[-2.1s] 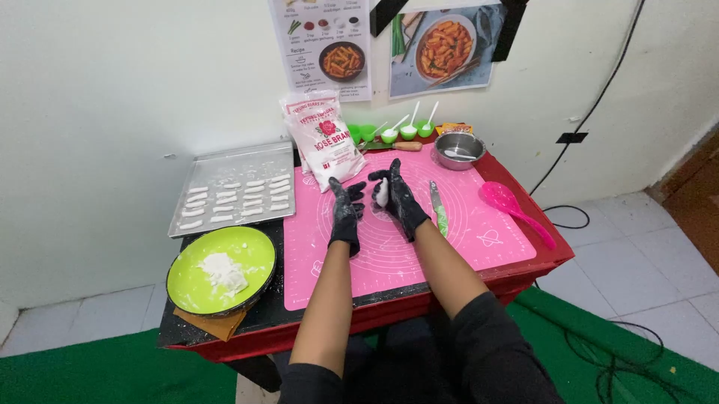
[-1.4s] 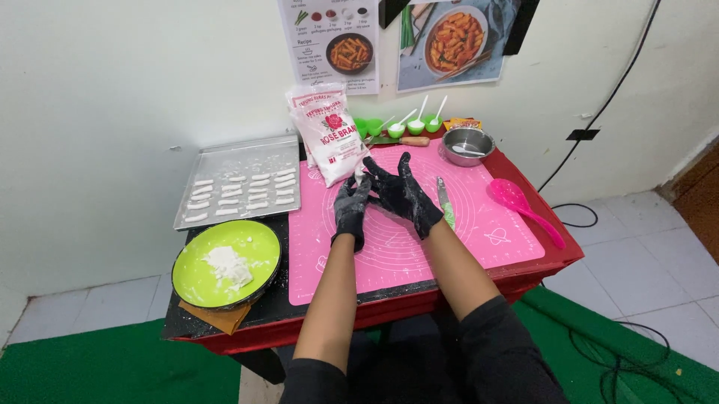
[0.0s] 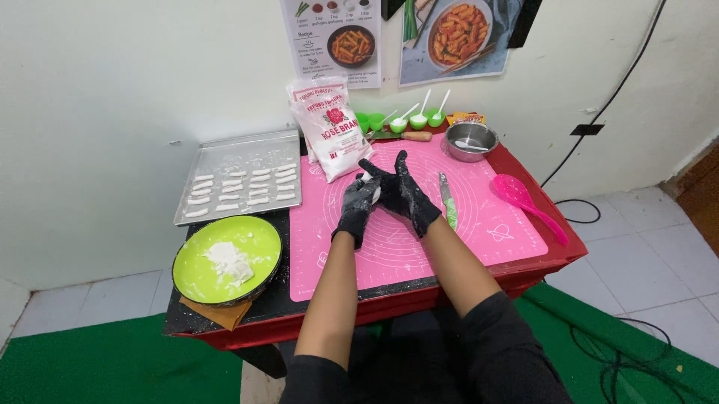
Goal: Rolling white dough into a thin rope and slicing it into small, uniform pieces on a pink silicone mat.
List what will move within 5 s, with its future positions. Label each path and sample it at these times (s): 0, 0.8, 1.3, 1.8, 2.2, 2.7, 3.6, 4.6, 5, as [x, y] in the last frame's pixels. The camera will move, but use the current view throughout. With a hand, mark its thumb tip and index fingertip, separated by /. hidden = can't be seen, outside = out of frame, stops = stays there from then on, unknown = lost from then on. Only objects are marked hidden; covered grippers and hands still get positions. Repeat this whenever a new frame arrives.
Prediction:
left hand: [382, 178]/[378, 179] [371, 176]/[373, 177] [351, 167]/[360, 181] [367, 181]/[372, 180] [365, 183]/[368, 177] [362, 186]/[363, 177] [363, 180]/[357, 170] [376, 191]/[367, 178] [381, 199]/[372, 179]
right hand: [409, 152]/[361, 161] [420, 146]/[384, 147] [421, 146]/[386, 149] [416, 147]/[382, 151] [419, 148]/[392, 149] [427, 150]/[415, 145] [486, 132]/[494, 133] [481, 149]/[487, 149] [481, 144]/[488, 147]

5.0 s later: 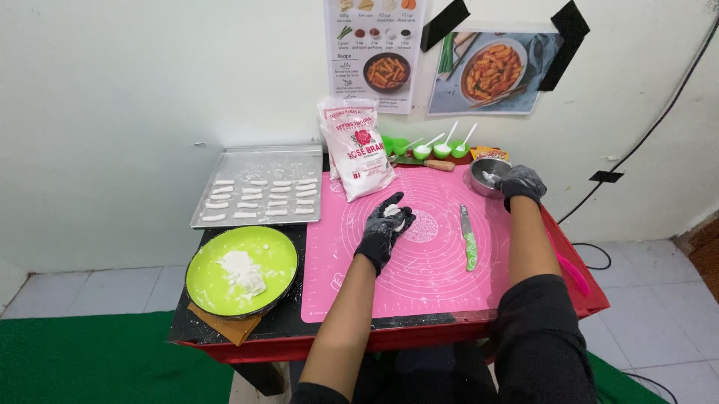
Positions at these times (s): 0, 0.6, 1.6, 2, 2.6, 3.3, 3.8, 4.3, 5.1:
small white plastic spoon: [492, 178] [490, 179] [506, 173] [477, 176] [409, 206] [404, 208] [426, 188] [506, 180] [494, 178]
left hand: [405, 216]/[397, 196] [400, 216]/[396, 197] [367, 204]/[380, 196] [375, 201]/[385, 194] [375, 200]/[392, 196] [374, 198]/[395, 196] [372, 199]/[393, 195] [373, 198]/[393, 194] [377, 202]/[395, 203]
right hand: [506, 174]/[512, 177] [499, 178]/[510, 178] [520, 174]/[530, 179] [496, 183]/[499, 183] [432, 213]/[430, 206] [424, 213]/[426, 212] [445, 197]/[442, 190] [517, 184]/[523, 187] [397, 217]/[387, 208]

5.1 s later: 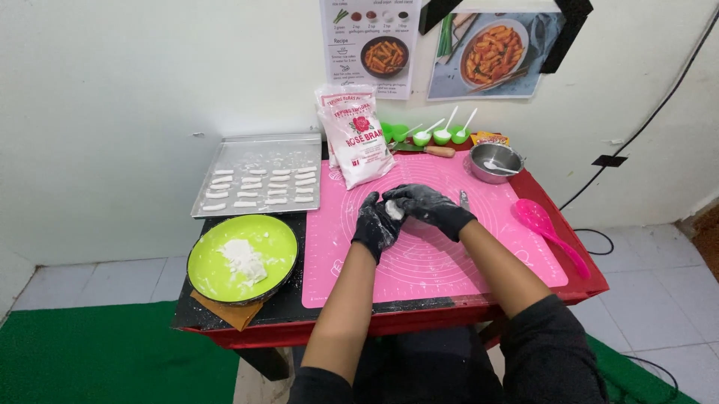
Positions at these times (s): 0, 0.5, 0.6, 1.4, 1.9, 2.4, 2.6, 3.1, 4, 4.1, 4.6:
lump of white dough: [394, 210] [393, 209] [393, 210] [388, 198] [402, 179] [398, 178] [397, 177] [393, 176] [372, 197] [374, 202] hidden
left hand: [378, 191]/[396, 191] [365, 192]/[390, 197] [364, 190]/[397, 193] [357, 173]/[382, 180] [359, 167]/[388, 170] [359, 174]/[389, 174] [363, 172]/[392, 173] [391, 181]/[386, 171] [365, 176]/[380, 175] [366, 182]/[378, 175] [351, 180]/[366, 172]
right hand: [398, 205]/[388, 196] [390, 220]/[386, 201] [389, 224]/[384, 205] [383, 203]/[380, 190] [400, 161]/[392, 170] [424, 148]/[418, 168] [427, 150]/[415, 168] [411, 151]/[392, 166] [435, 146]/[395, 156] [439, 145]/[395, 154] [451, 144]/[394, 145]

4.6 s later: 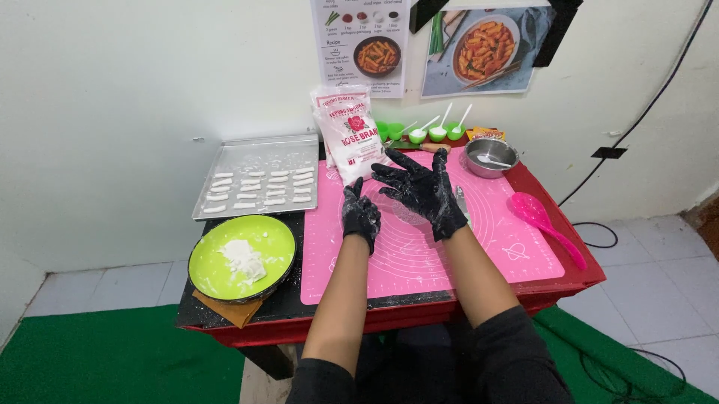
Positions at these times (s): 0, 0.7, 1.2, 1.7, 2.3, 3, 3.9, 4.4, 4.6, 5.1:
lump of white dough: hidden hidden hidden hidden [389, 202] hidden [394, 190] [363, 197] [356, 198] [370, 193]
left hand: [347, 186]/[361, 178] [417, 217]/[418, 210] [426, 222]/[427, 223] [437, 238]/[439, 237] [370, 174]/[383, 174] [368, 182]/[362, 167] [365, 176]/[385, 173] [340, 184]/[361, 181] [344, 184]/[359, 191] [359, 169]/[365, 202]
right hand: [445, 147]/[387, 150] [467, 149]/[450, 127] [467, 149]/[449, 128] [474, 149]/[438, 132] [424, 165]/[395, 170] [421, 169]/[405, 187] [408, 167]/[397, 163] [384, 179]/[390, 145] [418, 153]/[410, 137] [422, 160]/[401, 156]

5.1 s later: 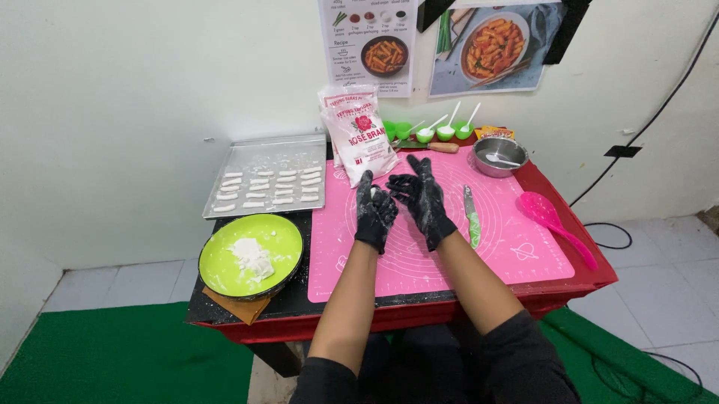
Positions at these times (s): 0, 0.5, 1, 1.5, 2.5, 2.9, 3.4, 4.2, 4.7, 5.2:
lump of white dough: [374, 194] [403, 193] [410, 198] [412, 189] [416, 172] [429, 183] [436, 181] [436, 191] [433, 186] [429, 182]
left hand: [363, 170]/[369, 203] [407, 182]/[403, 183] [411, 192]/[379, 170] [396, 189]/[370, 171] [387, 180]/[366, 166] [384, 182]/[364, 169] [387, 182]/[368, 169] [387, 181]/[368, 168] [386, 180]/[367, 167] [374, 177]/[375, 168]
right hand: [427, 160]/[406, 157] [406, 168]/[380, 180] [408, 168]/[391, 178] [420, 165]/[414, 181] [420, 163]/[413, 160] [426, 167]/[424, 164] [424, 174]/[426, 157] [462, 161]/[436, 172] [459, 153]/[444, 174] [446, 156]/[426, 167]

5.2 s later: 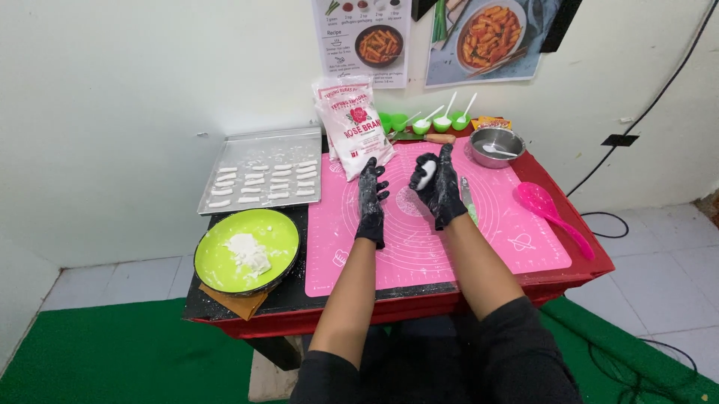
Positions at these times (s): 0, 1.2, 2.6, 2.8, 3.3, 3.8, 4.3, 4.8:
lump of white dough: [426, 174] [379, 183] [410, 198] [418, 206] [428, 206] [421, 209] [419, 199] [423, 206]
left hand: [371, 169]/[372, 161] [382, 173]/[389, 188] [423, 206]/[424, 206] [432, 217]/[432, 212] [423, 192]/[434, 182] [376, 174]/[358, 158] [373, 170]/[355, 158] [360, 172]/[351, 163]
right hand: [442, 148]/[422, 158] [427, 141]/[389, 152] [477, 141]/[433, 123] [471, 139]/[433, 123] [494, 138]/[457, 120] [408, 188]/[428, 193] [411, 201]/[412, 195] [403, 162]/[403, 152]

